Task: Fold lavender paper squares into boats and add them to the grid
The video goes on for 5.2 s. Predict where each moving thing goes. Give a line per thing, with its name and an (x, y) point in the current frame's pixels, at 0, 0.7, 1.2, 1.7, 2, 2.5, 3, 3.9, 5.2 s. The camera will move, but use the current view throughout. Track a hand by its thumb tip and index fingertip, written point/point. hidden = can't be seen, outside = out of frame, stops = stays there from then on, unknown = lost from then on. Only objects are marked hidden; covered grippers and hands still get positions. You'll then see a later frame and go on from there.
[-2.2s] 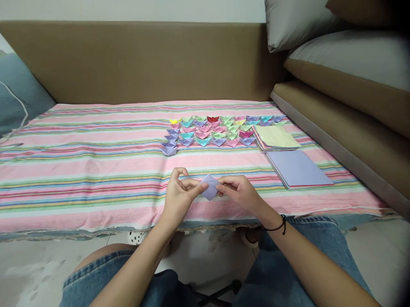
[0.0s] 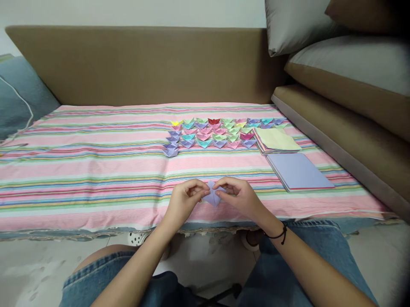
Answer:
folded lavender paper: (212, 193) (215, 189) (213, 184) (208, 182) (207, 193) (206, 197) (209, 199) (211, 197) (211, 194)
left hand: (212, 191)/(209, 191) (216, 198)/(224, 191) (216, 191)/(218, 192) (213, 189)/(215, 185) (208, 186)/(213, 183) (209, 191)/(210, 189) (209, 191)/(210, 188) (211, 193)/(211, 187) (211, 187)/(207, 185)
right hand: (216, 192)/(215, 192) (222, 184)/(217, 180) (222, 184)/(212, 183) (217, 190)/(216, 191) (217, 195)/(215, 197) (215, 195)/(214, 194) (214, 201)/(213, 196) (211, 195)/(217, 194) (215, 187)/(214, 189)

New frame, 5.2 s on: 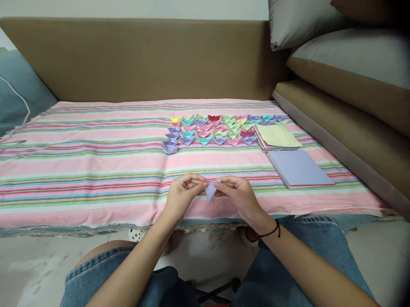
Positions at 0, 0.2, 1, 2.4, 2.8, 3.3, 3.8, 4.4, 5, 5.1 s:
folded lavender paper: (211, 191) (210, 189) (215, 183) (216, 183) (213, 188) (213, 185) (210, 185) stops
left hand: (210, 184)/(207, 181) (209, 184)/(206, 181) (218, 189)/(214, 179) (208, 182)/(207, 174) (215, 187)/(213, 187) (214, 183)/(211, 187) stops
right hand: (214, 184)/(214, 186) (216, 183)/(213, 178) (219, 181)/(220, 183) (219, 181)/(220, 180) (214, 187)/(213, 187) (211, 190)/(214, 179) (214, 186)/(214, 195) (217, 181)/(215, 191) (214, 186)/(216, 194) (214, 187)/(217, 195)

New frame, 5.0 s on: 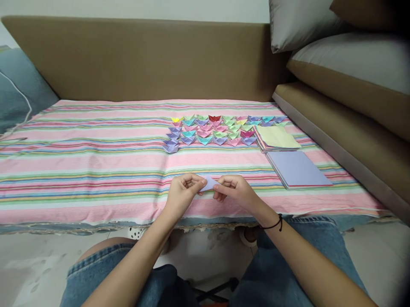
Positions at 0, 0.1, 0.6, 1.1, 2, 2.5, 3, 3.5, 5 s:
left hand: (209, 181)/(206, 184) (211, 181)/(207, 184) (214, 183)/(211, 184) (215, 186)/(204, 177) (210, 185)/(205, 179) (214, 188)/(210, 184) (212, 187)/(207, 182) (210, 182)/(206, 179) (215, 188)/(209, 179)
right hand: (214, 185)/(216, 192) (214, 186)/(217, 194) (213, 187)/(215, 194) (213, 186)/(213, 193) (217, 182)/(220, 188) (214, 194)/(219, 197) (222, 175)/(221, 186) (216, 183)/(217, 188) (216, 184)/(213, 177)

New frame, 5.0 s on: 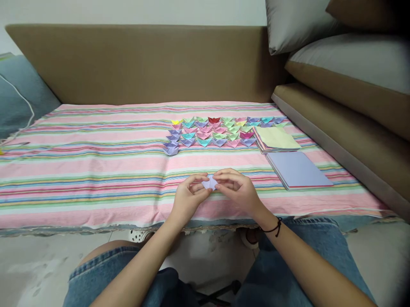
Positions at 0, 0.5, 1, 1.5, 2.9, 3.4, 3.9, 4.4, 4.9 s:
left hand: (215, 190)/(209, 181) (216, 184)/(214, 181) (216, 184)/(212, 190) (217, 185)/(212, 195) (212, 183)/(209, 188) (211, 184)/(210, 184) (209, 189)/(211, 188) (210, 189)/(212, 191) (212, 188)/(214, 189)
right hand: (216, 186)/(213, 179) (221, 179)/(223, 179) (216, 184)/(216, 181) (217, 182)/(216, 188) (209, 196)/(210, 192) (211, 191)/(213, 190) (215, 186)/(210, 186) (216, 188)/(211, 188) (216, 188)/(213, 189)

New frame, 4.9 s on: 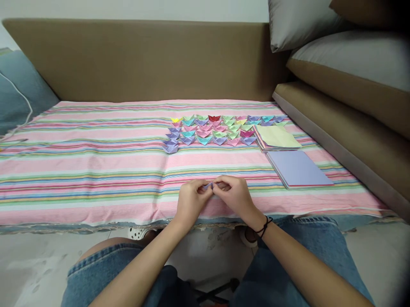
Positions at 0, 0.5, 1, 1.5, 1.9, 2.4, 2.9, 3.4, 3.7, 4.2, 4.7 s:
left hand: (212, 187)/(213, 187) (209, 187)/(212, 187) (210, 193)/(214, 188) (210, 188)/(213, 190) (203, 189)/(211, 190) (202, 193)/(209, 194) (215, 197)/(209, 195) (215, 195)/(209, 198) (215, 197)/(208, 197) (212, 196)/(208, 198) (210, 196)/(207, 197)
right hand: (216, 186)/(212, 187) (220, 185)/(216, 186) (214, 188)/(210, 189) (214, 188)/(212, 192) (221, 187)/(219, 189) (226, 189)/(217, 192) (217, 192)/(216, 192) (218, 187)/(215, 190) (216, 184)/(213, 193) (215, 186)/(211, 192) (216, 190)/(214, 192)

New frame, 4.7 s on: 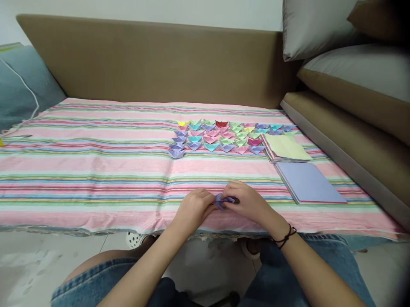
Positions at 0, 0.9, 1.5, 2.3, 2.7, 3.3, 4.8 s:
folded lavender paper: (221, 201) (223, 194) (225, 193) (224, 193) (224, 193) (223, 189) (222, 196)
left hand: (217, 206)/(213, 207) (222, 198)/(214, 197) (222, 196)/(213, 195) (220, 194)/(216, 190) (226, 195)/(211, 181) (222, 191)/(204, 181) (217, 202)/(223, 196)
right hand: (224, 201)/(222, 203) (230, 199)/(237, 196) (230, 196)/(236, 188) (228, 198)/(228, 190) (226, 197)/(234, 180) (230, 193)/(240, 178) (227, 197)/(221, 196)

